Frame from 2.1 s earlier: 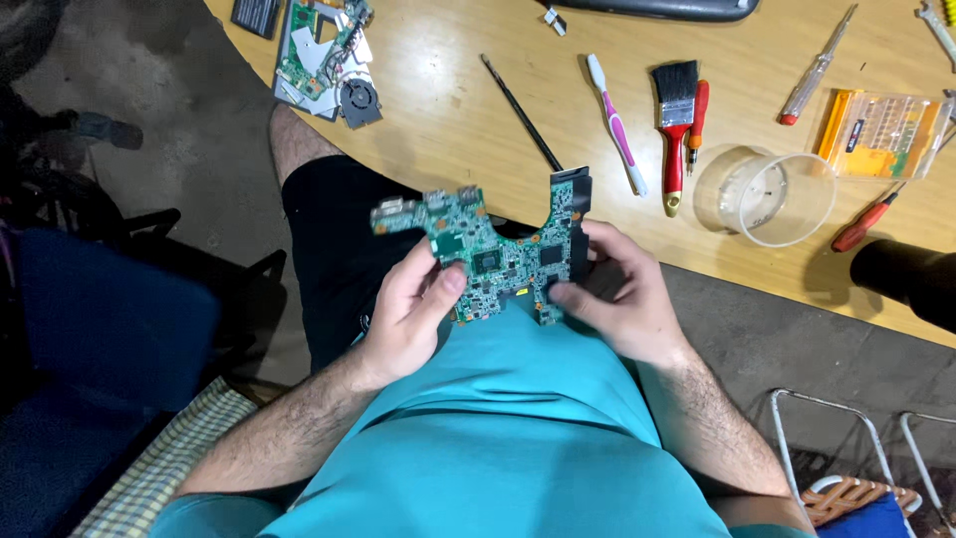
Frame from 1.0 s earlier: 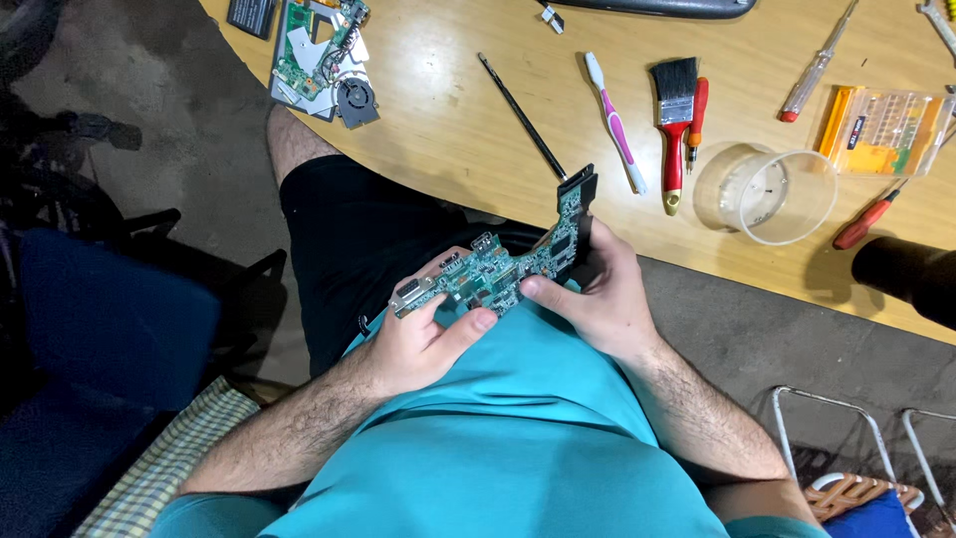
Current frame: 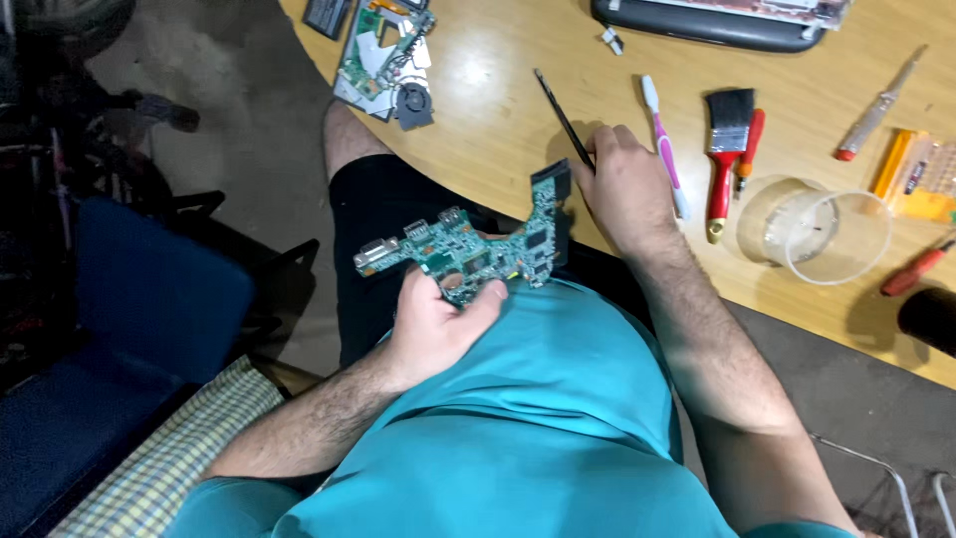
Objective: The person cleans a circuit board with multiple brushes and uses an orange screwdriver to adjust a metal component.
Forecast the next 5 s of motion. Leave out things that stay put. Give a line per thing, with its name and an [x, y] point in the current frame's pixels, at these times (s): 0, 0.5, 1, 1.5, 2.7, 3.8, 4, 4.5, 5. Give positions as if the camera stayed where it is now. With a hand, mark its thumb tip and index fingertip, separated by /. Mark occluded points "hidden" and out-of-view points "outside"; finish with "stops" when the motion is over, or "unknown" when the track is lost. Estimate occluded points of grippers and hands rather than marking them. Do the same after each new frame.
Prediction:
green laptop motherboard: [481, 257] [527, 281] [546, 307] [551, 305] [558, 302] [561, 303] [562, 301] stops
thin black paintbrush: [577, 142] [833, 254] [685, 178] [709, 191] [715, 191] [758, 243] [756, 228] [723, 201] [750, 217]
left hand: [508, 280]/[497, 273] [544, 317]/[536, 297] [569, 358]/[565, 351] [569, 356]/[557, 350] [579, 361]/[590, 326] [573, 353]/[580, 319] [572, 354]/[581, 315] [572, 349]/[579, 306] [573, 349]/[577, 320]
right hand: [575, 168]/[594, 151] [836, 239]/[888, 228] [593, 317]/[598, 291] [600, 310]/[608, 287] [618, 311]/[633, 291] [619, 342]/[610, 322] [624, 339]/[616, 320] [612, 322]/[614, 301] [612, 321]/[628, 308]

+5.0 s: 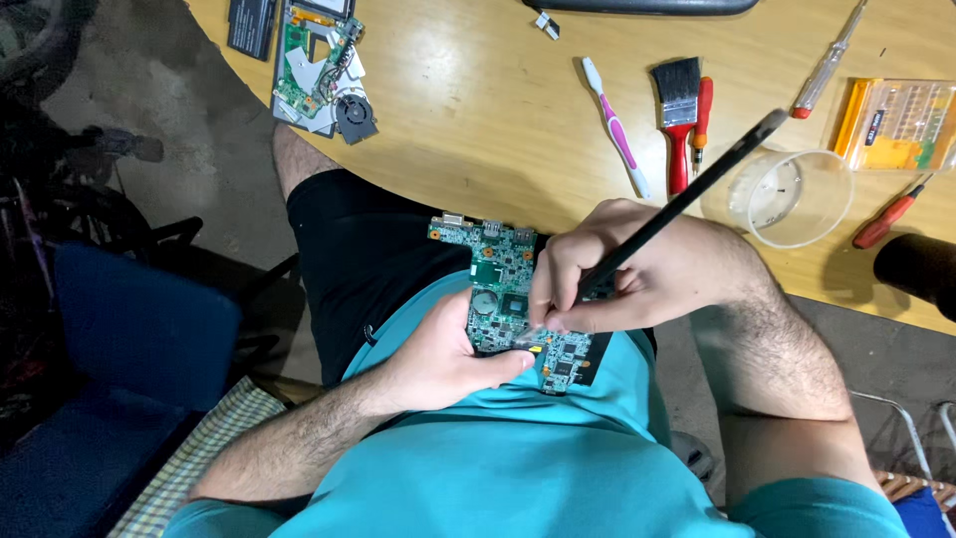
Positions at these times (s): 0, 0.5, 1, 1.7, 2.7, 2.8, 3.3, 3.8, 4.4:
green laptop motherboard: [515, 300] [514, 298] [515, 298] [518, 294] [513, 299] [513, 297] [510, 279] [524, 305] [528, 311]
thin black paintbrush: [662, 218] [649, 204] [643, 205] [724, 265] [679, 261] [661, 220] [688, 193] [628, 208] [734, 333]
left hand: [532, 354]/[533, 323] [531, 349]/[533, 307] [531, 351]/[535, 311] [532, 349]/[518, 331] [532, 354]/[521, 334] [528, 350]/[515, 326] [508, 327]/[517, 301] [520, 351]/[527, 342] [519, 322]/[516, 310]
right hand: [551, 331]/[567, 315] [549, 328]/[567, 301] [554, 326]/[572, 304] [610, 322]/[644, 278] [540, 343]/[544, 329] [564, 329]/[577, 331] [577, 288]/[631, 281] [572, 290]/[618, 283] [755, 317]/[686, 315]

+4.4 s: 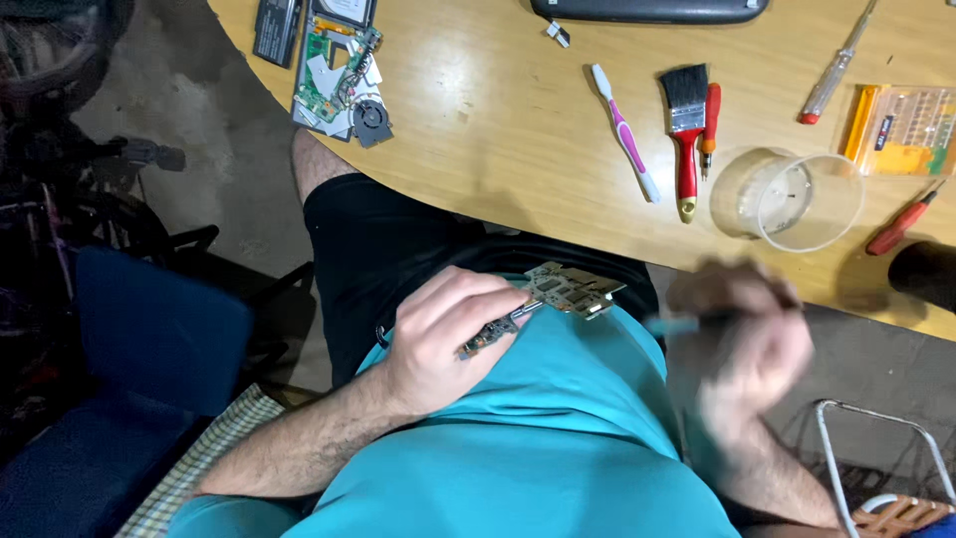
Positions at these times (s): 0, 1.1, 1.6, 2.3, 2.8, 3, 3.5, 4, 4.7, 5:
green laptop motherboard: [535, 299] [534, 278] [537, 280] stops
thin black paintbrush: [739, 320] [727, 391] [751, 391] [760, 387] [749, 398] [746, 402] [792, 388] [769, 372] [745, 387] [757, 388]
left hand: [525, 310]/[523, 297] [505, 309]/[520, 286] [504, 304]/[523, 286] [506, 308]/[522, 288] [505, 310]/[523, 290] [509, 308]/[523, 290] [506, 300]/[519, 286] [512, 310]/[524, 292] stops
right hand: [760, 302]/[691, 304] [593, 360]/[632, 372] [596, 355]/[632, 364] [592, 362]/[624, 368] [592, 365]/[622, 371] [591, 365]/[626, 369] [643, 369]/[690, 380] [619, 359]/[662, 365] [597, 365]/[633, 374] [602, 362]/[641, 374]

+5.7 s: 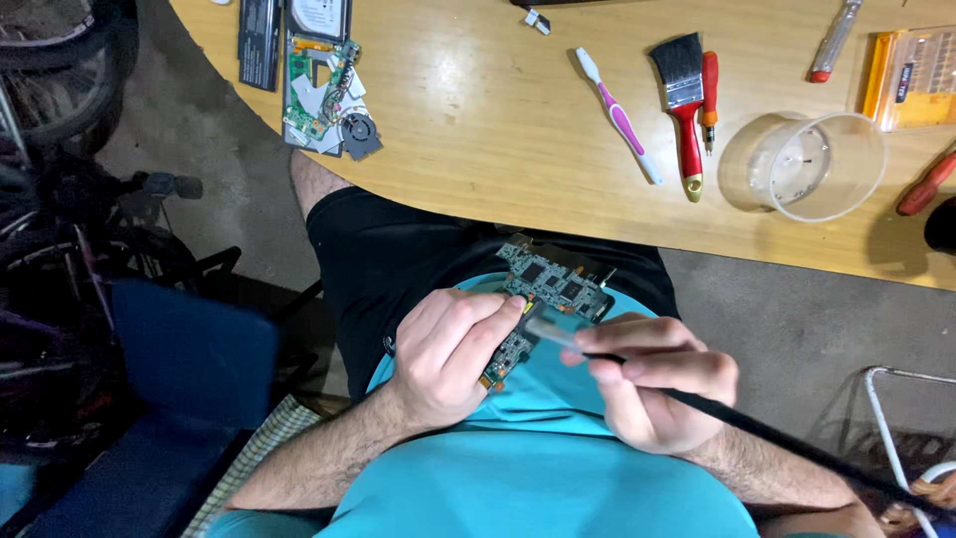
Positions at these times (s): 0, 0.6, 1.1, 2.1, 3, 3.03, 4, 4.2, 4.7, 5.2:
green laptop motherboard: [530, 293] [527, 288] [515, 300] [499, 287] [503, 283] stops
thin black paintbrush: [714, 409] [696, 420] [566, 152] [553, 130] stops
pink and white toothbrush: [618, 115] [618, 115] [618, 115] [620, 110] [572, 353] [575, 350] [561, 355] [556, 357] [559, 353] [559, 349]
left hand: [505, 323]/[517, 301] [501, 314]/[513, 297] [503, 309]/[504, 300] [492, 299]/[494, 293] [472, 307]/[488, 293] stops
right hand: [601, 368]/[630, 371] [588, 377]/[614, 387] [580, 182]/[584, 154] [640, 118]/[632, 91] [574, 339]/[579, 326] [575, 336]/[582, 326] [570, 343]/[567, 325] [567, 351]/[564, 336] [565, 343]/[590, 350] [569, 338]/[581, 329]

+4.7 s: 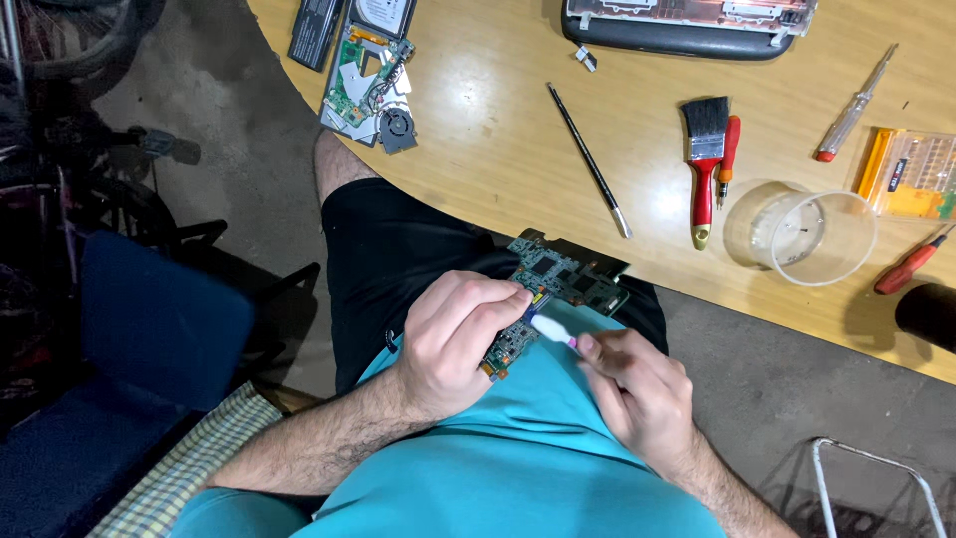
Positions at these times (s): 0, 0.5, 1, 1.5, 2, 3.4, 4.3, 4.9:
green laptop motherboard: [541, 287] [536, 284] [534, 284] [536, 286] [537, 285] [487, 222] [488, 194] [489, 200]
pink and white toothbrush: [600, 359] [602, 356] [593, 365] [592, 368] [593, 367] [558, 266] [548, 255] [556, 248]
left hand: [508, 305]/[524, 298] [507, 305]/[522, 292] [509, 300]/[518, 292] [505, 301]/[520, 294] [509, 302]/[520, 295] [485, 241]/[473, 236] [484, 212]/[478, 206] [479, 220]/[481, 217]
right hand: [578, 359]/[600, 369] [582, 354]/[595, 347] [579, 368]/[574, 346] [580, 370]/[574, 348] [580, 370]/[574, 344] [516, 260]/[529, 249] [525, 250]/[517, 241] [525, 242]/[533, 234]

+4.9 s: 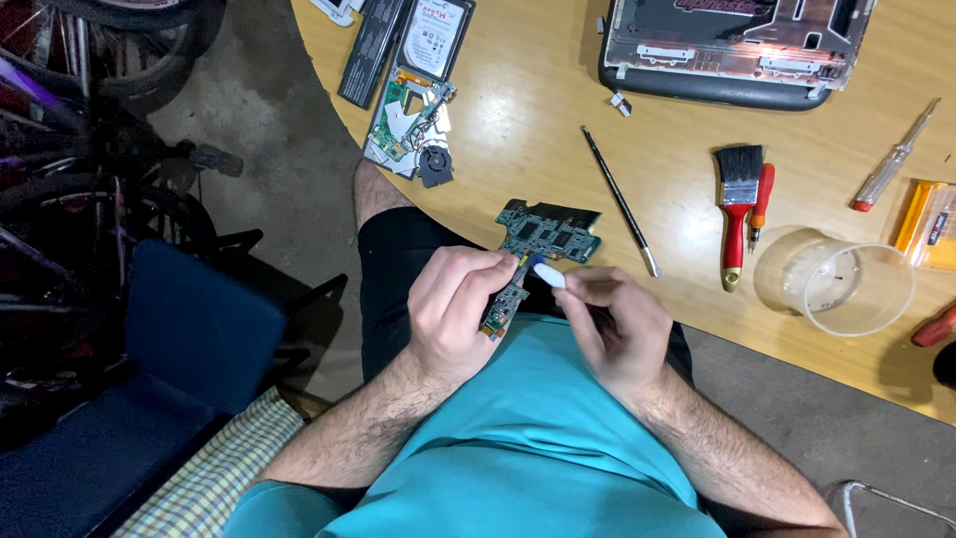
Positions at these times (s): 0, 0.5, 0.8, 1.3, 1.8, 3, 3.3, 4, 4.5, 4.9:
right hand: [558, 287]/[567, 281] [562, 290]/[572, 278] [557, 304]/[552, 295] [560, 301]/[570, 295] [558, 307]/[545, 301] [563, 292]/[574, 284] [563, 304]/[556, 301] [571, 283]/[583, 306] [565, 291]/[574, 310] [553, 294]/[570, 317]

